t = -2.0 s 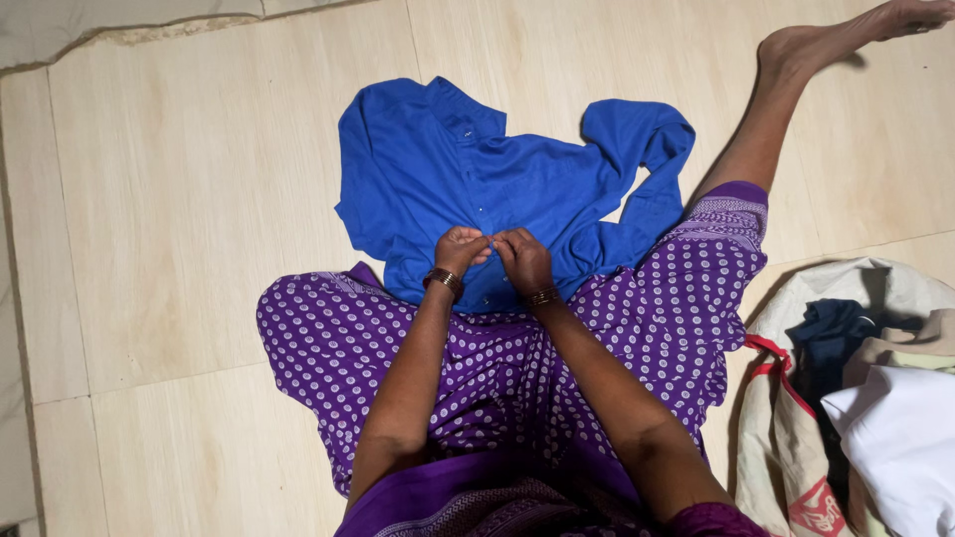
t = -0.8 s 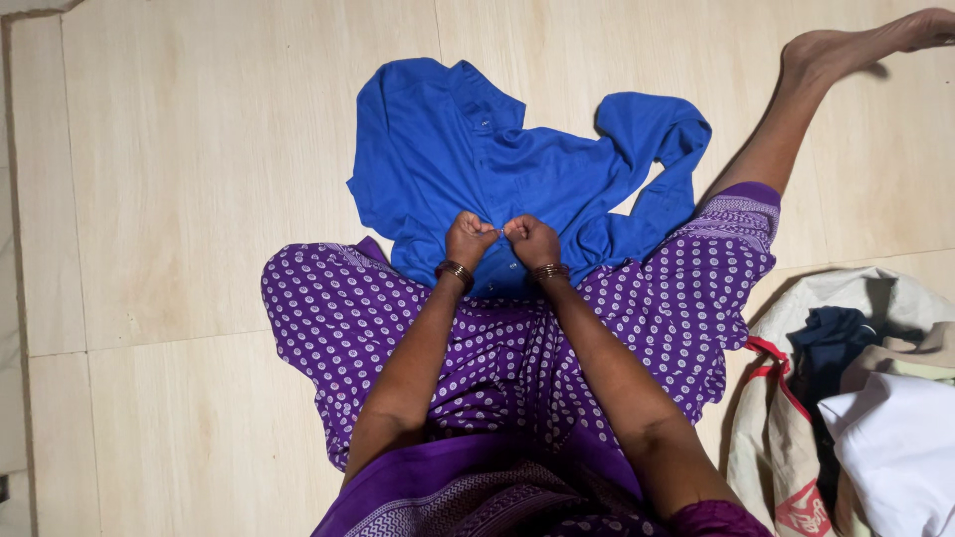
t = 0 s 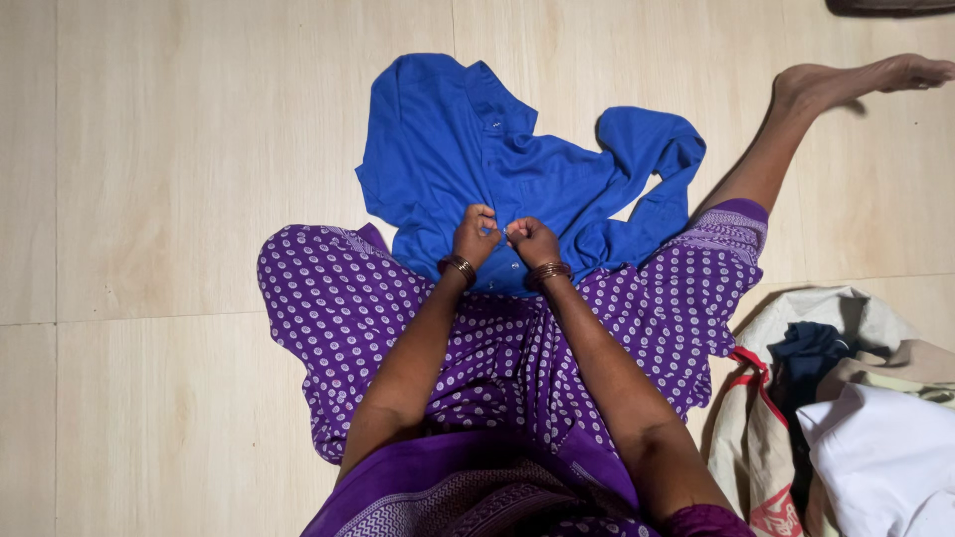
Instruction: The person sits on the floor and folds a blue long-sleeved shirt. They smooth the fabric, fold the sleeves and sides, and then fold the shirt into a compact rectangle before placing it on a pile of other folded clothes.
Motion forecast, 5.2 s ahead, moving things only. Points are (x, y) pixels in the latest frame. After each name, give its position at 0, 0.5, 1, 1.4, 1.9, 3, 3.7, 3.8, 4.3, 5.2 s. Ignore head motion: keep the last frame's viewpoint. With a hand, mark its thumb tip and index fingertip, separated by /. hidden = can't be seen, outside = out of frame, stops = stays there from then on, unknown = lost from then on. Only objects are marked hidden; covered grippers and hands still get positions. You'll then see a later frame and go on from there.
blue long-sleeved shirt: (507, 176) (511, 184) (520, 181) (515, 167) (515, 179) (520, 176) (521, 175) (520, 175) (528, 175) (531, 174)
left hand: (499, 228)/(489, 211) (488, 243)/(480, 214) (492, 246)/(485, 223) (498, 189)/(504, 175) (498, 187)/(505, 184) (507, 194)/(508, 194) (510, 193)/(511, 191) (514, 192)/(513, 192) (514, 191)/(507, 194) (509, 197)/(498, 188)
right hand: (510, 227)/(509, 226) (539, 185)/(541, 156) (507, 197)/(523, 187) (507, 195)/(524, 177) (503, 194)/(524, 183) (519, 193)/(526, 188) (528, 191)/(524, 190) stops

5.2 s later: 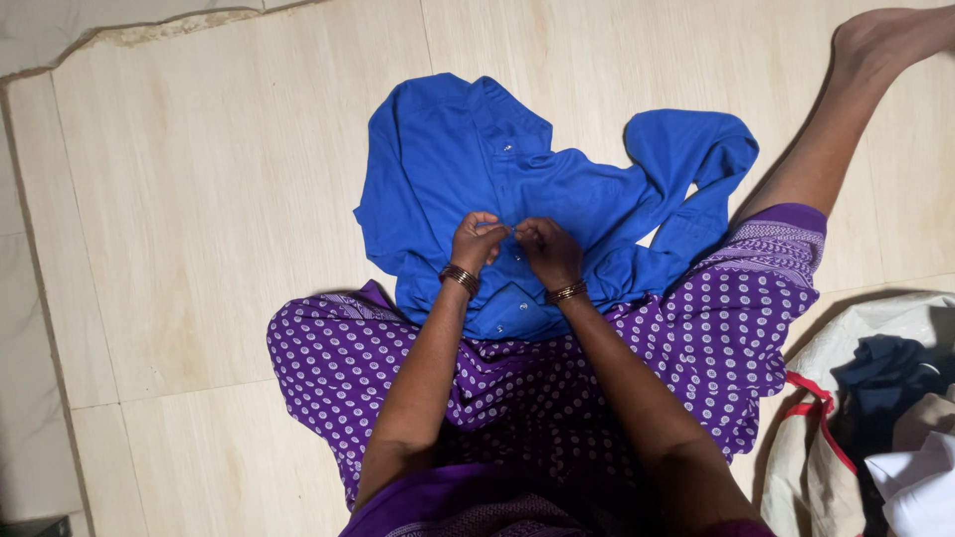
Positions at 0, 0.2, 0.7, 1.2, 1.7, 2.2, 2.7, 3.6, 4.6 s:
blue long-sleeved shirt: (525, 206) (525, 206) (525, 213) (514, 210) (508, 189) (511, 192) (516, 192) (517, 213) (521, 203)
left hand: (507, 230)/(495, 220) (508, 234)/(497, 225) (509, 235)/(497, 227) (507, 229)/(495, 223) (513, 206)/(507, 196) (520, 212)/(515, 207) (524, 215)/(515, 212) (515, 246)/(499, 231) (418, 170)/(394, 162)
right hand: (519, 231)/(523, 227) (517, 233)/(523, 229) (523, 234)/(527, 226) (522, 233)/(526, 231) (516, 222)/(523, 218) (519, 229)/(525, 229) (523, 233)/(529, 230) (522, 244)/(518, 243) (590, 189)/(602, 171)

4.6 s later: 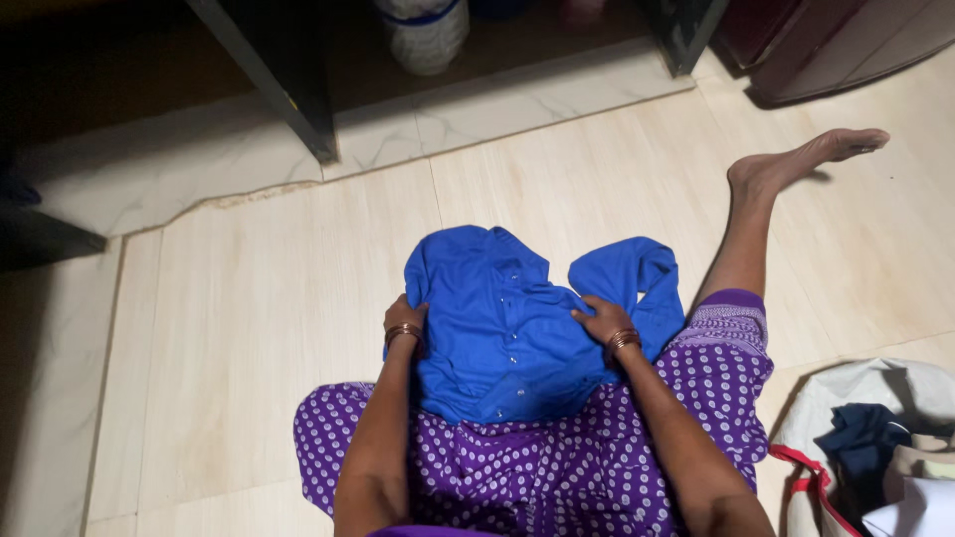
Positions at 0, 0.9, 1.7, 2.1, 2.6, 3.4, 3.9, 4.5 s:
blue long-sleeved shirt: (515, 325) (517, 207) (650, 50) (556, 260) (556, 260) (524, 235) (526, 240) (550, 239)
left hand: (424, 299)/(403, 294) (106, 181)/(72, 158) outside (332, 269)/(329, 249) (517, 394)/(501, 380) (442, 320)/(446, 278) (438, 308)/(445, 293) (467, 325)/(484, 297)
right hand: (573, 310)/(582, 295) (896, 172)/(907, 138) outside (437, 415)/(408, 390) (571, 295)/(574, 276) (692, 326)/(698, 327) (566, 509)/(564, 499) (671, 317)/(658, 301)

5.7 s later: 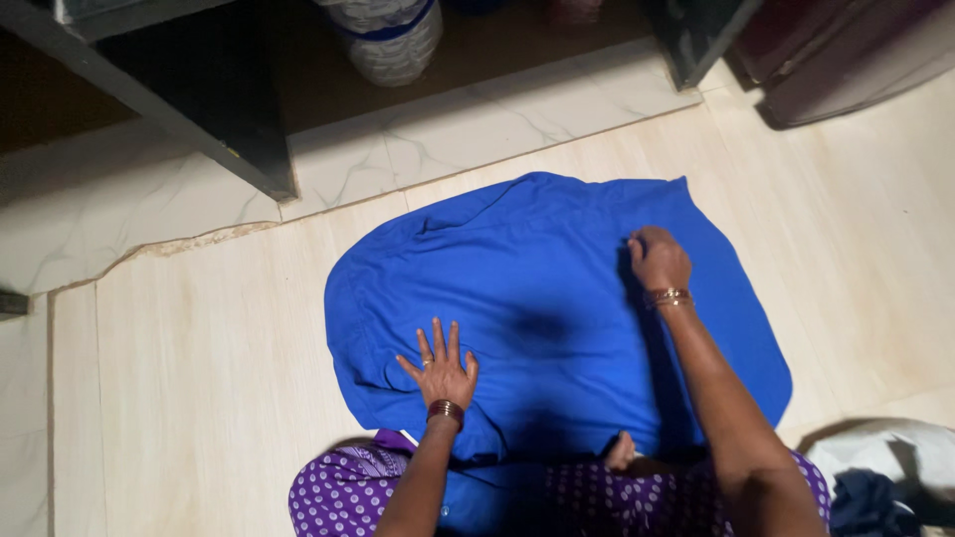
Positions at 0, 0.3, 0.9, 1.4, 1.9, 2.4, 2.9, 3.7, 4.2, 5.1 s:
blue long-sleeved shirt: (552, 321) (556, 301) (562, 280) (562, 280) (562, 280) (570, 310) (563, 349) (536, 342) (560, 284) (575, 282)
left hand: (468, 354)/(453, 322) (470, 349)/(455, 316) (466, 339)/(449, 313) (427, 251)/(399, 225) (413, 266)/(389, 239) (476, 446)/(461, 438) (479, 478)/(472, 454) (463, 386)/(458, 369) (456, 362)/(442, 344) (431, 370)/(420, 356)
right hand: (633, 242)/(638, 237) (607, 165)/(614, 162) (608, 277)/(627, 248) (643, 246)/(666, 219) (756, 314)/(786, 294) (588, 445)/(587, 417) outside/(590, 472) (789, 515)/(790, 444) (718, 383)/(739, 361) (748, 358)/(753, 340)

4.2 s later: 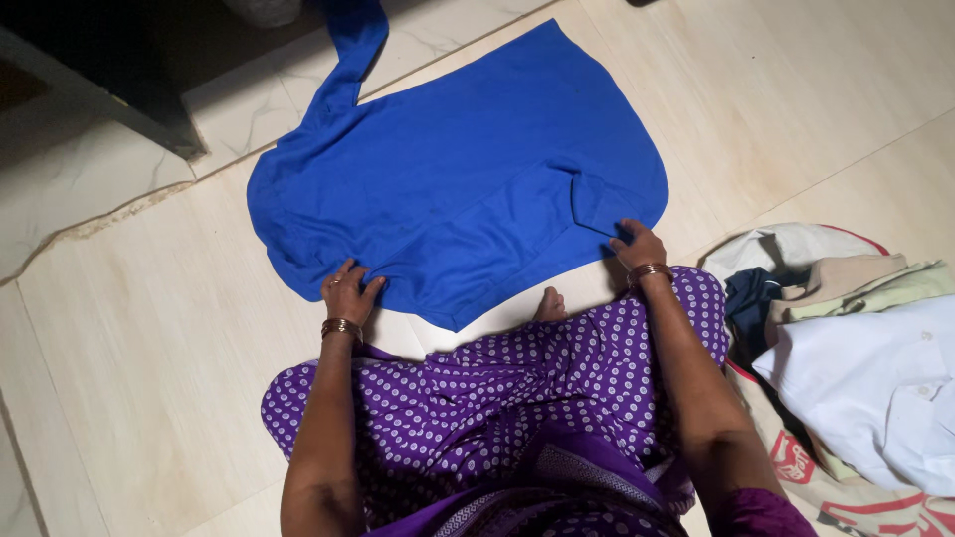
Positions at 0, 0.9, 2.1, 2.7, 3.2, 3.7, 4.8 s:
blue long-sleeved shirt: (455, 182) (468, 177) (475, 173) (470, 178) (468, 197) (450, 210) (463, 184)
left hand: (383, 280)/(367, 268) (362, 294)/(349, 284) (440, 314)/(435, 303) (442, 324)/(436, 315) (440, 326)/(437, 319) (436, 332)/(433, 325) (411, 337)/(410, 314)
right hand: (609, 242)/(622, 220) (630, 216)/(631, 201) (699, 144)/(710, 123) (655, 198)/(698, 190) (654, 218)/(674, 209) (629, 159)/(636, 148) (605, 240)/(636, 237)

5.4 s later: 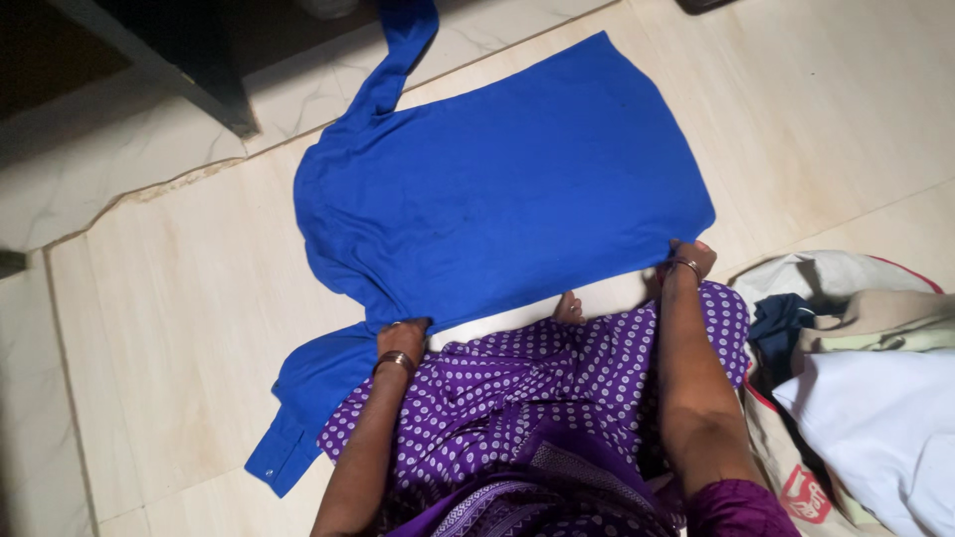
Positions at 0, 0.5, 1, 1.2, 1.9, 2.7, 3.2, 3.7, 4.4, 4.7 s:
blue long-sleeved shirt: (495, 194) (479, 199) (451, 203) (452, 206) (486, 198) (484, 197) (484, 208) (492, 214) (472, 194) (485, 193)
right hand: (672, 239)/(696, 237) (709, 227)/(720, 222) outside outside (860, 233)/(832, 229) (591, 274)/(583, 234) (581, 264)/(570, 211) (544, 268)/(513, 180) (648, 244)/(688, 243) (661, 246)/(680, 253)

